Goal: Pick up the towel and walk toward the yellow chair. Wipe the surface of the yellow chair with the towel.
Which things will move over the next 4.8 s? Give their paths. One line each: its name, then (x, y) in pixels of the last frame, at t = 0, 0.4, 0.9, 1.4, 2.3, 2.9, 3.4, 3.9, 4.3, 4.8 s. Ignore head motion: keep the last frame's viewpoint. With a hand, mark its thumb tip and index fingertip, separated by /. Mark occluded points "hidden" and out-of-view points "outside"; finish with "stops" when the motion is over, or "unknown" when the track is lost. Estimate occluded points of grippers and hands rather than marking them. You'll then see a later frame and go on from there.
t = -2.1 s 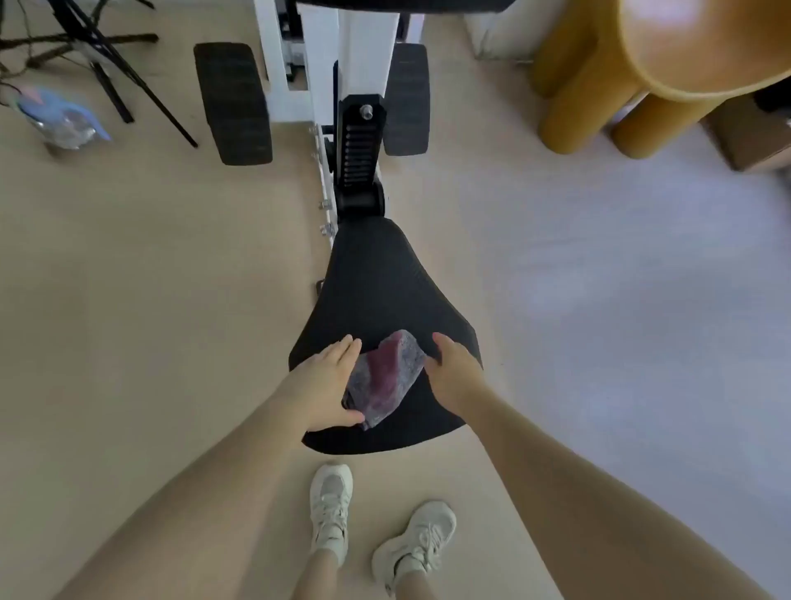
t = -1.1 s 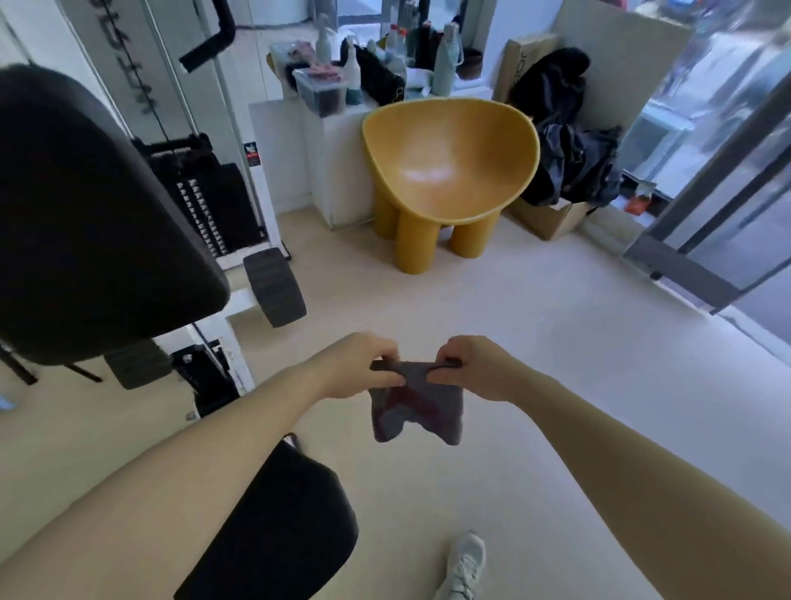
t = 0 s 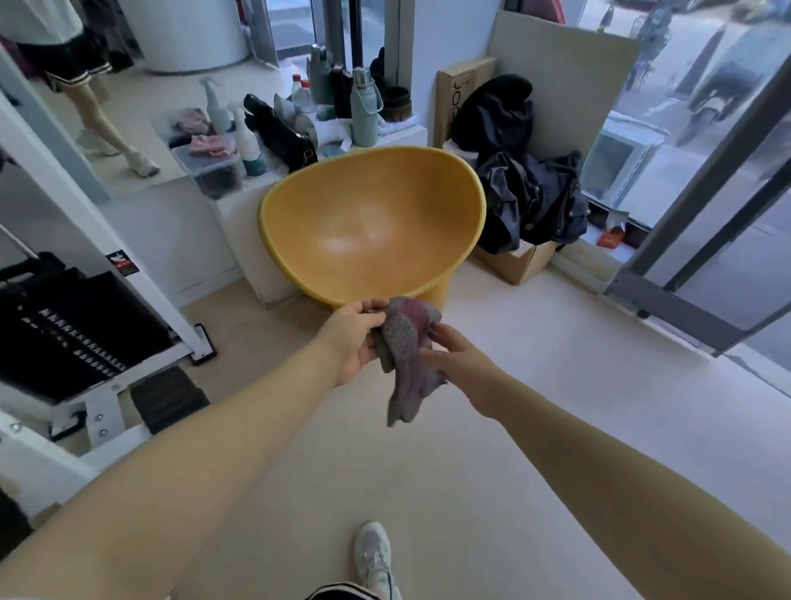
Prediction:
small grey-purple towel: (409, 353) (380, 267) (399, 201) (358, 181) (321, 195) (333, 231) (306, 246) (302, 273) (285, 253) (281, 246)
left hand: (383, 316)/(391, 306) (332, 235)/(343, 226) (397, 197)/(393, 200) (356, 167)/(357, 163) (315, 204)/(299, 205) (324, 237)/(322, 228) (303, 269)/(279, 251) (306, 266)/(281, 261) (298, 269)/(283, 262) (296, 272)/(282, 264)
right hand: (416, 353)/(423, 323) (412, 249)/(405, 249) (391, 179)/(390, 178) (371, 185)/(364, 181) (332, 196)/(325, 182) (331, 231)/(323, 219) (310, 249)/(302, 240) (309, 277)/(298, 278) (292, 258)/(282, 248) (286, 251)/(276, 244)

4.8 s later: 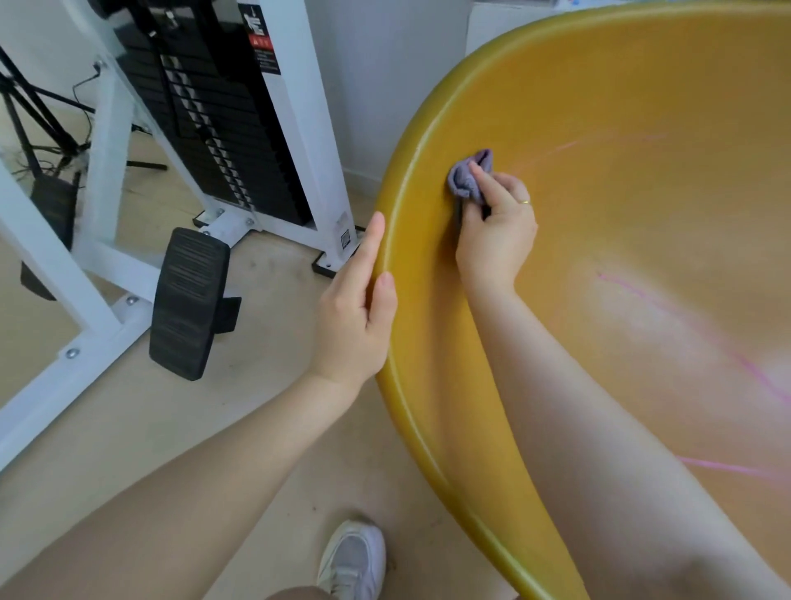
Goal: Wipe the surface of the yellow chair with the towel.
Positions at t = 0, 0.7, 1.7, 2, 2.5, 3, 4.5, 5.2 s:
small grey-purple towel: (470, 178) (457, 212) (404, 343) (468, 241) (434, 312) (433, 410) (467, 373) (495, 368)
left hand: (386, 268)/(375, 213) (376, 305)/(362, 236) (377, 325)/(376, 284) (377, 324)/(372, 285) (400, 373)/(376, 305) (391, 375)/(361, 300) (469, 438)/(456, 318) (478, 417)/(484, 312)
right hand: (469, 201)/(465, 165) (460, 235)/(448, 200) (401, 360)/(393, 331) (469, 251)/(464, 231) (440, 325)/(424, 308) (441, 432)/(417, 404) (467, 387)/(454, 369) (501, 386)/(475, 369)

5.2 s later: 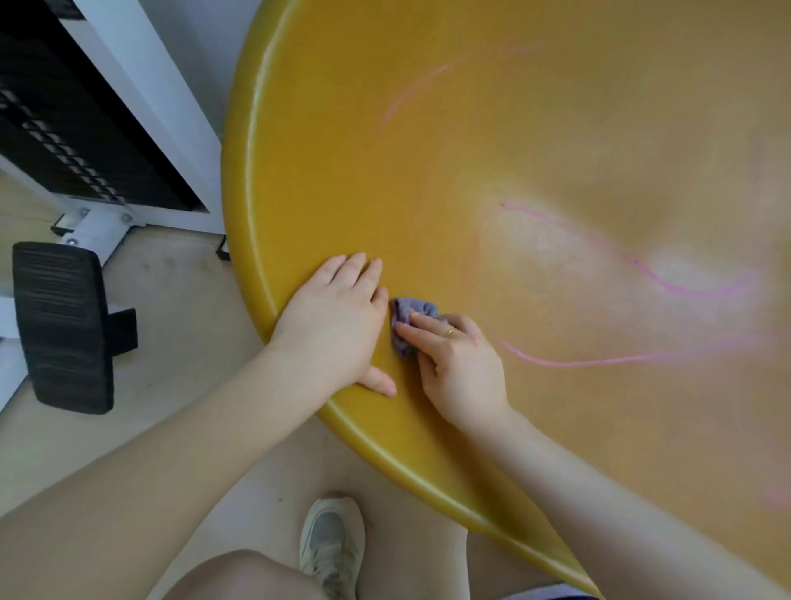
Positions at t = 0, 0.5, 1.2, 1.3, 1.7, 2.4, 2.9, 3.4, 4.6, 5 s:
small grey-purple towel: (413, 324) (447, 281) (451, 289) (428, 375) (444, 307) (463, 334) (463, 348) (459, 355) (499, 330) (530, 308)
left hand: (404, 378)/(391, 269) (404, 382)/(389, 272) (422, 427)/(392, 304) (416, 441)/(388, 309) (401, 469)/(386, 320) (400, 469)/(392, 325) (437, 397)/(418, 331) (431, 377)/(440, 272) (443, 400)/(462, 293) (441, 403)/(463, 300)
right hand: (422, 341)/(394, 329) (454, 299)/(427, 282) (469, 302)/(437, 293) (451, 392)/(414, 380) (460, 318)/(430, 301) (476, 353)/(451, 324) (484, 360)/(454, 336) (472, 363)/(454, 338) (514, 337)/(484, 313) (545, 314)/(525, 289)

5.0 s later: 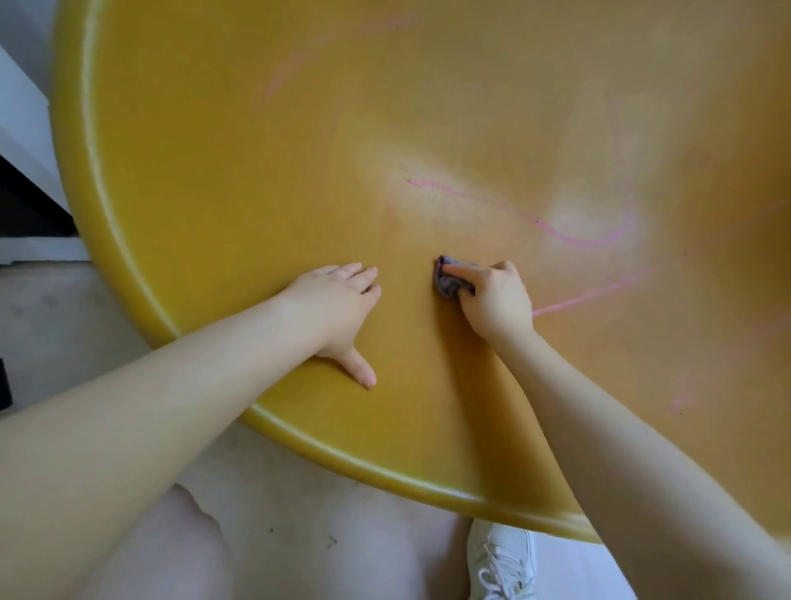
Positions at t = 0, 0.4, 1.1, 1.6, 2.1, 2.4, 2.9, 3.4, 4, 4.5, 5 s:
small grey-purple towel: (451, 277) (440, 362) (450, 350) (488, 285) (493, 264) (481, 353) (510, 277) (501, 288) (510, 319) (518, 355) (550, 295)
left hand: (376, 383)/(384, 276) (383, 384)/(389, 282) (415, 381)/(417, 273) (422, 380)/(428, 277) (425, 379)/(436, 278) (427, 378)/(434, 278) (427, 377)/(439, 286) (447, 365)/(461, 283) (449, 365)/(466, 281) (452, 365)/(466, 281) (457, 370)/(467, 283)
right hand: (465, 280)/(444, 259) (458, 382)/(426, 358) (452, 358)/(436, 348) (488, 294)/(474, 294) (508, 269)/(485, 255) (499, 361)/(469, 359) (524, 292)/(498, 284) (513, 294)/(490, 285) (530, 327)/(502, 330) (543, 367)/(504, 364) (561, 317)/(530, 310)

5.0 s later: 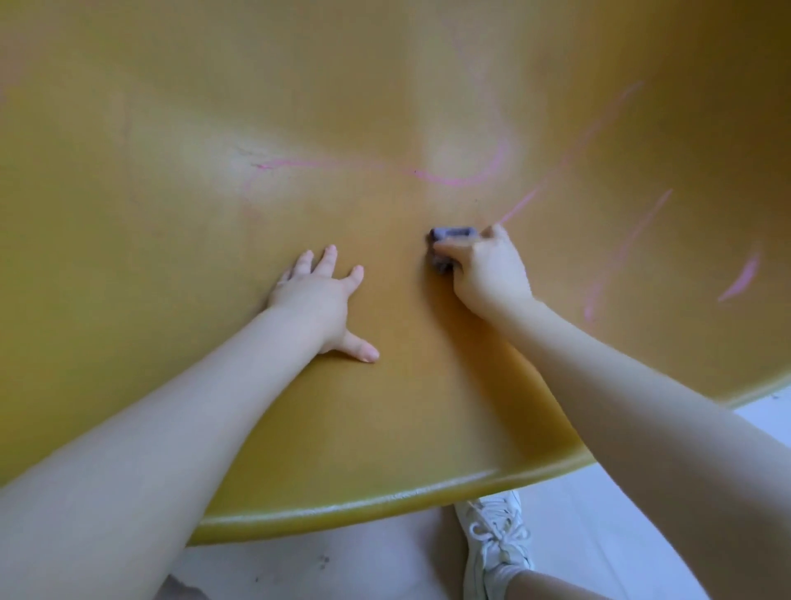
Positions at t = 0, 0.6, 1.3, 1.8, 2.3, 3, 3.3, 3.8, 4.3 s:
small grey-purple towel: (449, 246) (512, 314) (532, 386) (476, 386) (529, 358) (476, 327) (467, 229) (458, 213) (461, 265)
left hand: (377, 357)/(363, 261) (353, 443)/(335, 350) (372, 464)/(329, 347) (446, 373)/(414, 303) (490, 387)/(418, 297) (469, 374)/(415, 294) (427, 323)/(398, 266) (429, 304)/(393, 213) (443, 298)/(400, 213)
right hand: (466, 265)/(435, 268) (537, 330)/(499, 325) (561, 393)/(523, 383) (493, 378)/(463, 376) (557, 365)/(525, 377) (487, 324)/(471, 339) (478, 233)/(460, 233) (470, 223)/(457, 226) (467, 265)/(456, 273)

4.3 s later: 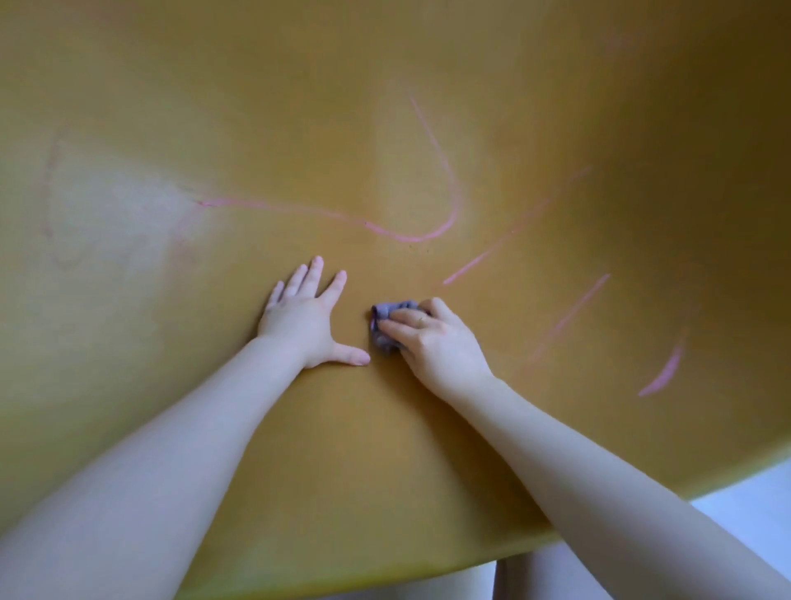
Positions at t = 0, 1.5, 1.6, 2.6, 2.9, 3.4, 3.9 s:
small grey-purple towel: (392, 325) (438, 258) (435, 254) (448, 337) (498, 262) (474, 385) (495, 416)
left hand: (371, 356)/(342, 263) (381, 347)/(349, 262) (381, 348)/(349, 262) (413, 362)/(397, 271) (409, 362)/(396, 272) (422, 363)/(415, 282) (450, 460)/(421, 339)
right hand: (395, 327)/(389, 332) (456, 274)/(435, 276) (455, 271)/(433, 274) (433, 353)/(432, 352) (505, 268)/(492, 273) (486, 397)/(474, 402) (505, 426)/(484, 428)

